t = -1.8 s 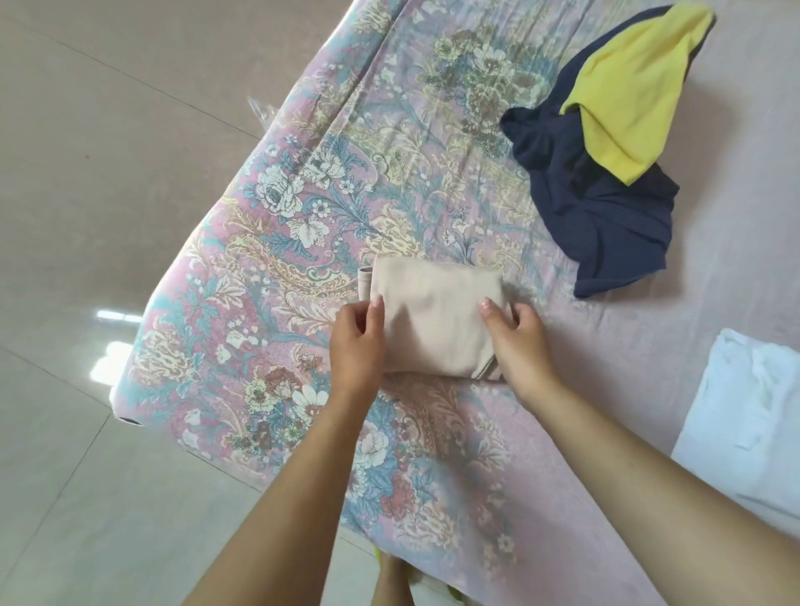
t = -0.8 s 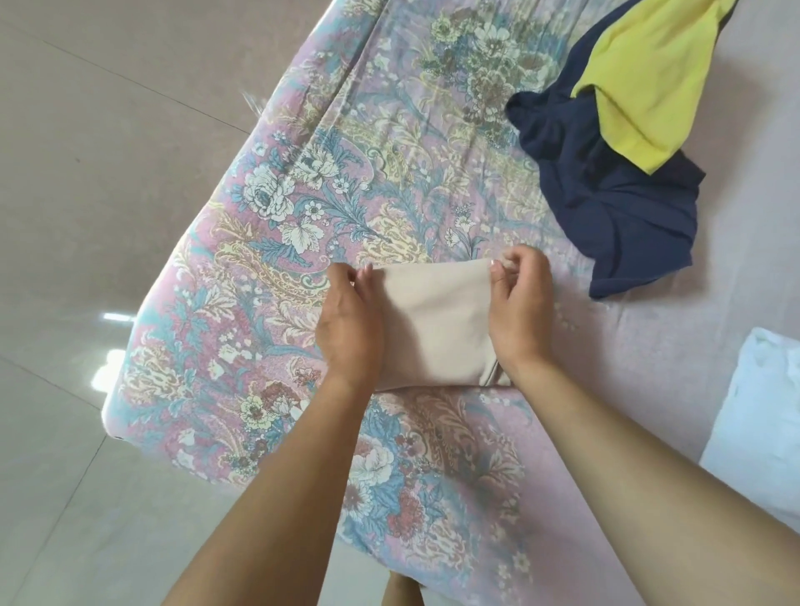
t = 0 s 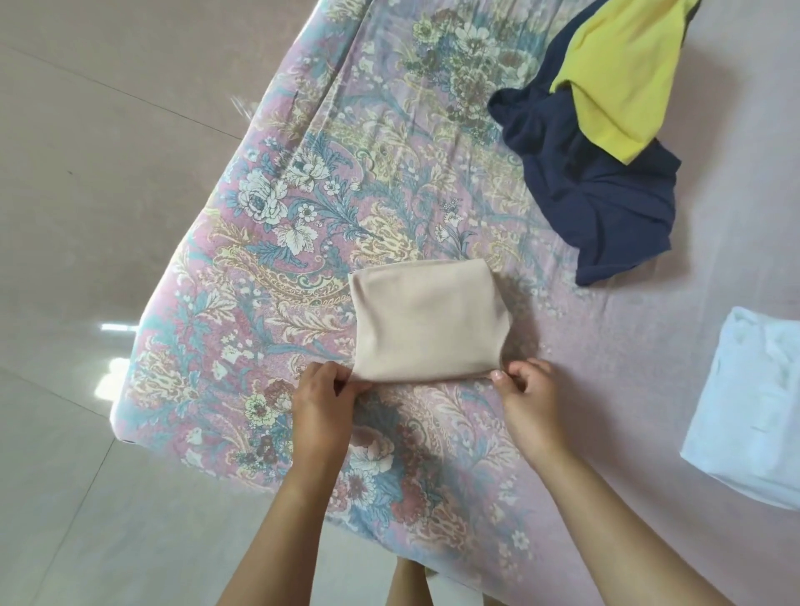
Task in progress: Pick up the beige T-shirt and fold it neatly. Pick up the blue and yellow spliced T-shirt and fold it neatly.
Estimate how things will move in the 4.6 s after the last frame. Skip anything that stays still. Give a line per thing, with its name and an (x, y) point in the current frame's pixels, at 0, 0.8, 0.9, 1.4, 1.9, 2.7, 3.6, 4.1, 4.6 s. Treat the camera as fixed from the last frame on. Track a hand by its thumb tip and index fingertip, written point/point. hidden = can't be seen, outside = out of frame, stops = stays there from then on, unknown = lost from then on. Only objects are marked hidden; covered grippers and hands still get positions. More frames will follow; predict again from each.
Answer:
beige T-shirt: (429, 321) (426, 326) (449, 329) outside outside outside stops
navy blue and yellow T-shirt: (600, 140) (600, 140) (600, 140) (600, 140) (600, 140) (600, 140) (617, 228) (589, 266) (634, 263)
left hand: (356, 379)/(356, 385) (404, 286)/(388, 300) (426, 289)/(415, 295) outside outside (582, 360)/(539, 298) (501, 282)/(497, 219) (570, 286)/(598, 236) (599, 200)/(548, 178)
right hand: (495, 370)/(496, 372) (454, 293)/(468, 296) (485, 302)/(496, 300) outside outside (713, 357)/(724, 290) (583, 455)/(566, 455) (629, 267)/(652, 253) (537, 407)/(516, 374)

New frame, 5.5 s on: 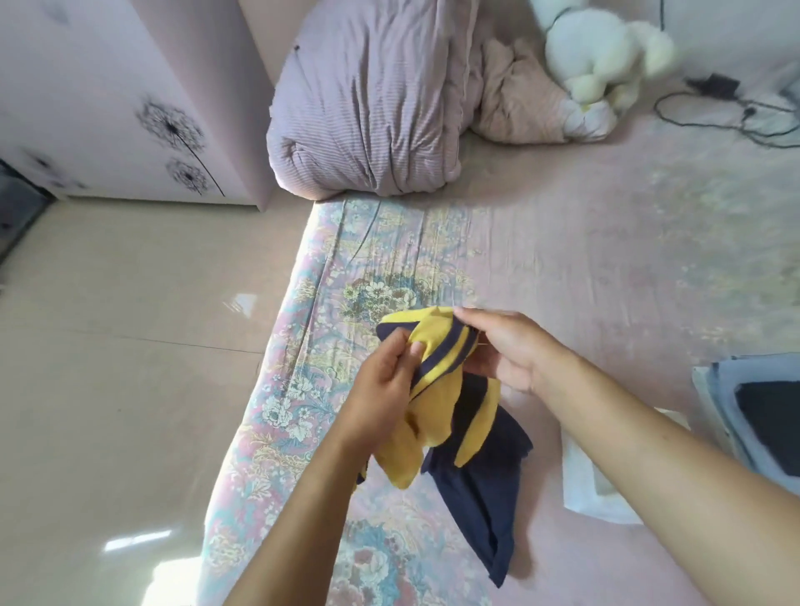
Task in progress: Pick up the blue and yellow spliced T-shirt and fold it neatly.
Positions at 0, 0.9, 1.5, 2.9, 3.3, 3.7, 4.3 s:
navy blue and yellow T-shirt: (456, 419) (596, 504) (561, 218) (387, 301) outside outside outside
left hand: (420, 342)/(416, 365) outside unknown
right hand: (448, 306)/(444, 319) (716, 446)/(618, 296) unknown

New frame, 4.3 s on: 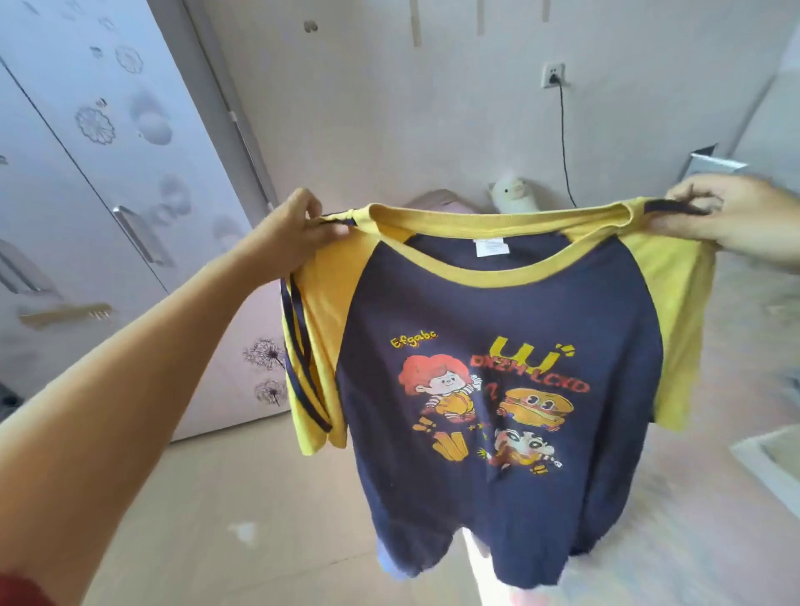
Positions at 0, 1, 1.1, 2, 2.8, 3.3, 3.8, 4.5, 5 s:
navy blue and yellow T-shirt: (494, 387) (439, 332) (459, 334) (589, 405) (598, 429) (594, 440) (609, 428) (611, 426) (596, 429)
left hand: (347, 221)/(320, 217) (428, 237)/(431, 240) (454, 238)/(460, 241) (611, 324)/(608, 322) (607, 333)/(602, 332) (642, 374)/(640, 367) (651, 353)/(648, 350) (651, 399)/(665, 390) (557, 435)/(574, 426)
right hand: (644, 216)/(655, 209) (597, 305)/(591, 318) (612, 304)/(605, 315) (729, 400)/(748, 407) (753, 472)/(780, 486) (707, 433)/(725, 426) (740, 416)/(746, 421) (673, 406)/(699, 407) (595, 443)/(611, 455)

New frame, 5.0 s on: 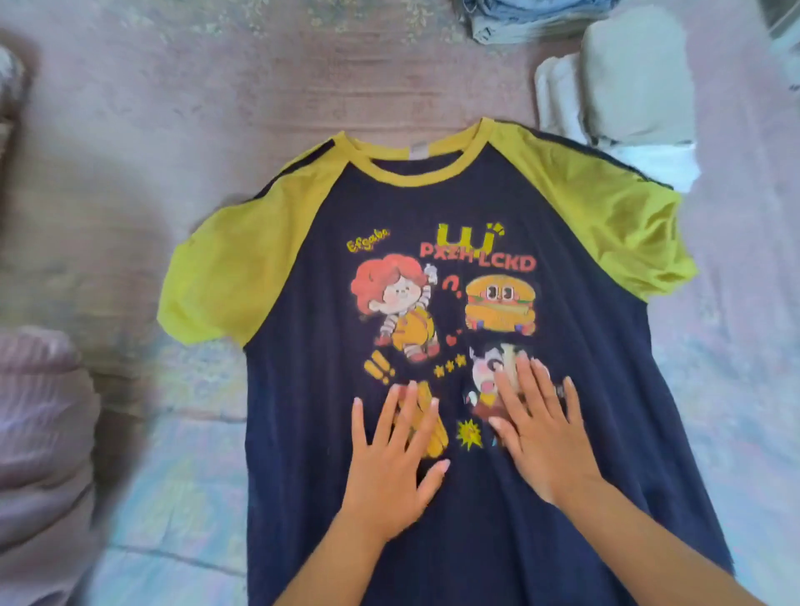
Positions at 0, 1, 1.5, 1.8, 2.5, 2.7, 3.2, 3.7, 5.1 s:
navy blue and yellow T-shirt: (450, 375) (476, 471) (478, 491) (484, 504) (508, 522) (490, 496) (491, 475) (481, 511) (476, 513)
left hand: (438, 470)/(425, 412) outside outside outside outside outside outside outside outside
right hand: (501, 416)/(507, 382) outside outside outside outside outside outside outside outside

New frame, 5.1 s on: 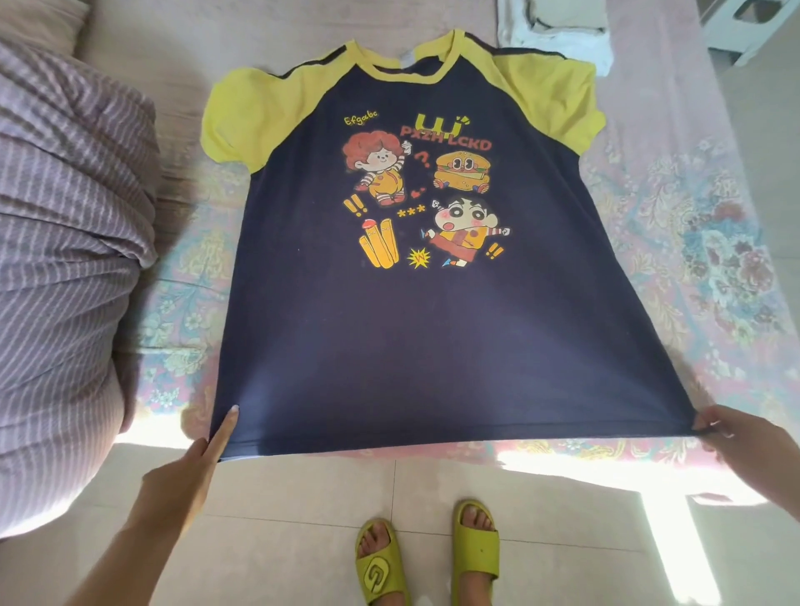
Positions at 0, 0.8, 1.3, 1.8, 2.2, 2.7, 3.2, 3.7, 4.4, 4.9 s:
navy blue and yellow T-shirt: (428, 256) (424, 253) (424, 253) (425, 199) (453, 146) (447, 164) (431, 184) (432, 190) (507, 176) (550, 170)
left hand: (251, 473)/(245, 435) (415, 362)/(409, 324) (474, 204)/(468, 171) (474, 199)/(472, 171) (469, 202)/(469, 167) (472, 199)/(472, 164) (471, 198)/(470, 166) (473, 194)/(468, 169) (620, 121)/(636, 127) (650, 69)/(648, 63)
right hand: (711, 446)/(693, 434) (463, 360)/(470, 317) (492, 238)/(500, 205) (604, 96)/(598, 120) (637, 73)/(641, 81) (628, 88)/(629, 84) (621, 135)/(632, 138) (633, 131)/(643, 151) (642, 150)/(664, 159) (658, 145)/(655, 158)

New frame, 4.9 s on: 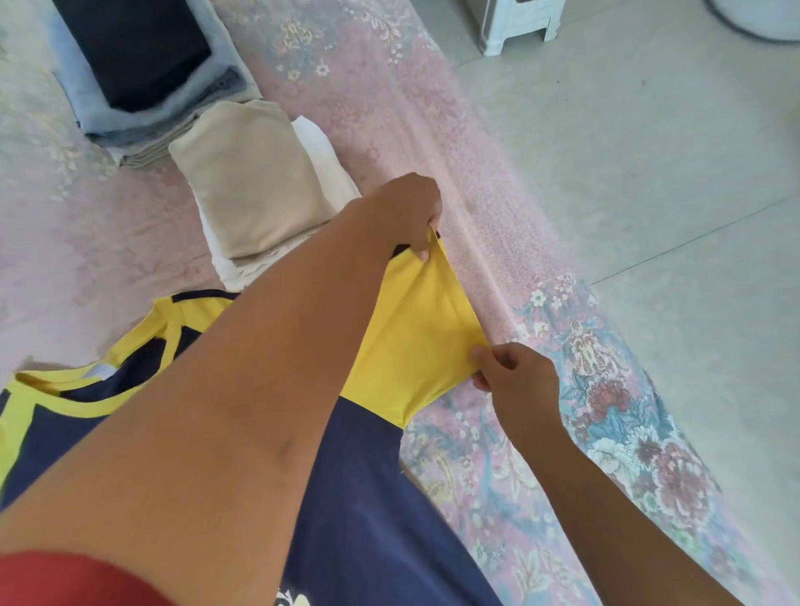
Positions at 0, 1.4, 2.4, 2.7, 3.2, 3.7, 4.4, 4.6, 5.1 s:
navy blue and yellow T-shirt: (338, 512) outside outside outside outside outside outside outside outside
left hand: (419, 246)/(414, 230) (107, 436)/(115, 398) (32, 466)/(46, 489) (56, 432)/(63, 444) (95, 464)/(56, 460) outside outside outside outside
right hand: (477, 353)/(481, 373) (211, 587)/(219, 507) (207, 305)/(205, 303) (233, 295)/(223, 281) (227, 427)/(229, 375) outside outside outside outside

